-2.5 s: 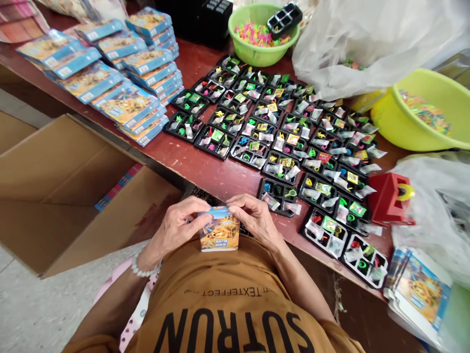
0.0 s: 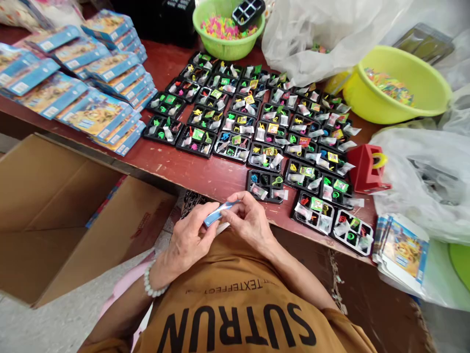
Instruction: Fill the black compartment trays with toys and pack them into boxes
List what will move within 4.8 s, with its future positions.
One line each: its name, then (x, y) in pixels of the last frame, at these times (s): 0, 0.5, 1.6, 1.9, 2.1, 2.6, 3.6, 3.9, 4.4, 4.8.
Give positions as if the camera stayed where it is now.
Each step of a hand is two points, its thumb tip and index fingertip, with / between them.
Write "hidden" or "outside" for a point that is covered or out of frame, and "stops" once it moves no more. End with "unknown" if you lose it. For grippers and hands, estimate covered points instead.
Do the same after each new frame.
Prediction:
blue and orange printed toy box: (220, 214) (211, 214) (215, 217) (205, 196) (200, 186) (208, 181) (218, 183) (211, 180) (209, 180) (213, 180)
black compartment tray with toys: (266, 186) (266, 186) (266, 186) (266, 186) (263, 184) (261, 187) (262, 188) (264, 188) (253, 183) (241, 189)
left hand: (215, 218)/(220, 206) (207, 218)/(215, 208) (213, 245)/(215, 191) (201, 210)/(198, 175) (199, 201)/(197, 166) (214, 203)/(207, 167) (221, 199)/(218, 164) (215, 196)/(217, 163) (210, 198)/(217, 163) (212, 198)/(217, 162)
right hand: (218, 210)/(227, 203) (215, 212)/(220, 204) (229, 211)/(214, 210) (247, 194)/(251, 172) (258, 200)/(262, 171) (257, 203)/(262, 172) (230, 206)/(237, 180) (242, 212)/(246, 175) (251, 197)/(259, 167) (234, 206)/(240, 171)

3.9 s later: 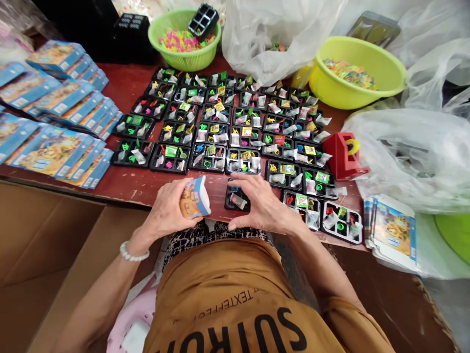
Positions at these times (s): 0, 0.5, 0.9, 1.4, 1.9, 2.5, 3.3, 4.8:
blue and orange printed toy box: (189, 199) (188, 199) (194, 197) (195, 197) (195, 198) (195, 215) (199, 202) (200, 197)
black compartment tray with toys: (245, 197) (235, 192) (224, 200) (225, 197) (222, 197) (197, 210) (200, 189) hidden
left hand: (197, 214)/(193, 180) (193, 217)/(194, 179) (196, 215)/(194, 177) (197, 216)/(198, 179) (198, 217)/(199, 180) (203, 224)/(203, 206) (192, 208)/(162, 189) (188, 182)/(191, 179)
right hand: (224, 228)/(223, 188) (235, 208)/(236, 176) (219, 221)/(219, 183) (223, 204)/(230, 185) (229, 202)/(233, 200) (214, 212)/(217, 203) (218, 199)/(219, 182) (217, 191)/(211, 188)

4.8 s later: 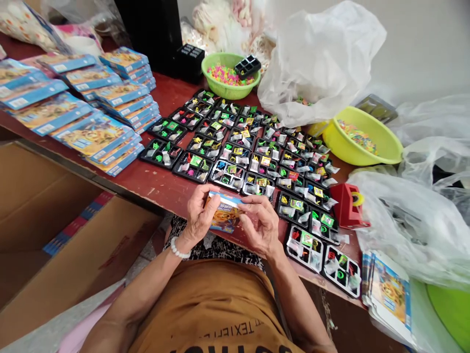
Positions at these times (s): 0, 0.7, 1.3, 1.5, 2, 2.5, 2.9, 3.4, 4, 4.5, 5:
blue and orange printed toy box: (225, 212) (225, 211) (222, 209) (224, 210) (221, 210) (232, 214) (227, 214) (226, 214) (237, 209) (242, 207) (254, 207)
left hand: (218, 195)/(217, 192) (215, 194)/(217, 199) (212, 192)/(217, 195) (214, 196)/(220, 191) (217, 198)/(221, 193) (226, 205)/(231, 203) (223, 214)/(239, 212) (225, 213)/(249, 214) (232, 211)/(253, 209) (236, 210)/(246, 197) (233, 213)/(246, 205)
right hand: (241, 210)/(238, 206) (232, 208)/(235, 210) (230, 201)/(230, 208) (231, 203)/(231, 206) (233, 204)/(229, 204) (250, 211)/(255, 190) (375, 217)/(369, 217) (369, 207)/(360, 212) (377, 220)/(375, 227) (250, 209)/(251, 190) (249, 208)/(256, 192)

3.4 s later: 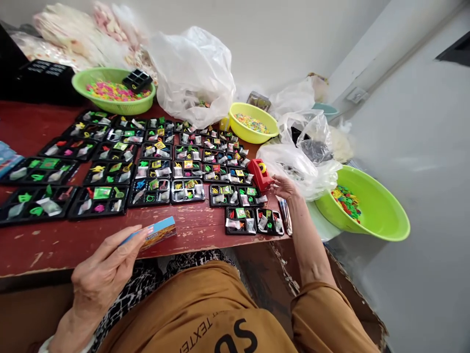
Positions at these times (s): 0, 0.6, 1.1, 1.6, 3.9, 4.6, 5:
blue and orange printed toy box: (153, 234) (164, 224) (169, 219) (180, 213) outside stops
blue and orange printed toy box: (301, 220) (301, 220) (301, 220) hidden (179, 236) (157, 259) (159, 258)
left hand: (141, 235)/(150, 226) (149, 229)/(160, 217) (154, 226)/(153, 210) (156, 230)/(169, 216) (176, 262)/(206, 227) (157, 302)/(189, 244) (153, 294)/(177, 230)
right hand: (270, 173)/(268, 178) (271, 179)/(274, 185) (168, 218)/(167, 200) (167, 218)/(177, 199) (178, 240)/(191, 214) (153, 260)/(152, 246) (151, 270)/(149, 269)

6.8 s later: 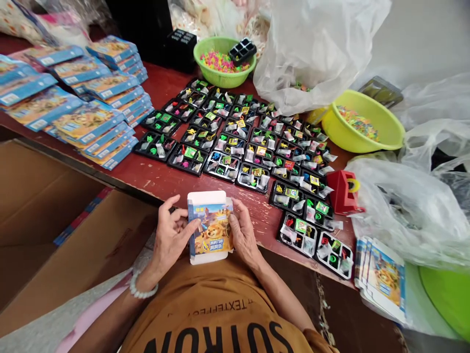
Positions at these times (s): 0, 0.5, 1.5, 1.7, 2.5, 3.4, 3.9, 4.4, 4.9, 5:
blue and orange printed toy box: (209, 228) (210, 237) (210, 243) (210, 242) (212, 243) (211, 240) (212, 238) (213, 237) (217, 231) (220, 231)
left hand: (201, 217)/(184, 199) (196, 221)/(199, 218) (204, 219)/(201, 223) (206, 216)/(203, 221) (203, 228)/(207, 225) (210, 222)/(211, 221) unknown
right hand: (230, 215)/(227, 197) (227, 215)/(228, 218) (219, 219)/(224, 222) (221, 218)/(225, 222) (223, 228)/(222, 222) (263, 215)/(261, 200) (355, 201)/(354, 206) (354, 209)/(361, 216) (253, 219)/(250, 204) (230, 223)/(229, 201)

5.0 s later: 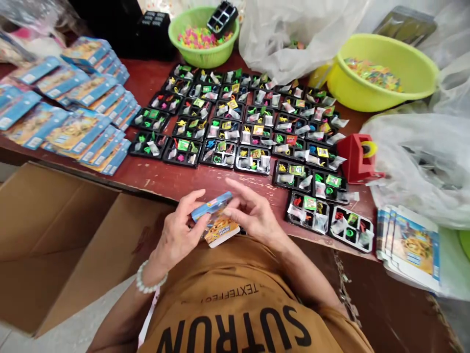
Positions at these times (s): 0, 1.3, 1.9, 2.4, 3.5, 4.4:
blue and orange printed toy box: (218, 220) (217, 198) (226, 195) (218, 194) (208, 191) (218, 197)
black compartment tray with toys: (308, 212) (308, 212) (308, 210) (304, 212) (262, 196) (243, 203)
left hand: (207, 213)/(204, 192) (190, 189)/(195, 177) (225, 212)/(229, 177) (221, 213)/(223, 178) (214, 211)/(217, 174) (217, 213)/(227, 178)
right hand: (224, 210)/(223, 188) (240, 209)/(232, 207) (300, 224)/(317, 198) (296, 228)/(306, 200) (254, 211)/(261, 179) (230, 220)/(237, 180)

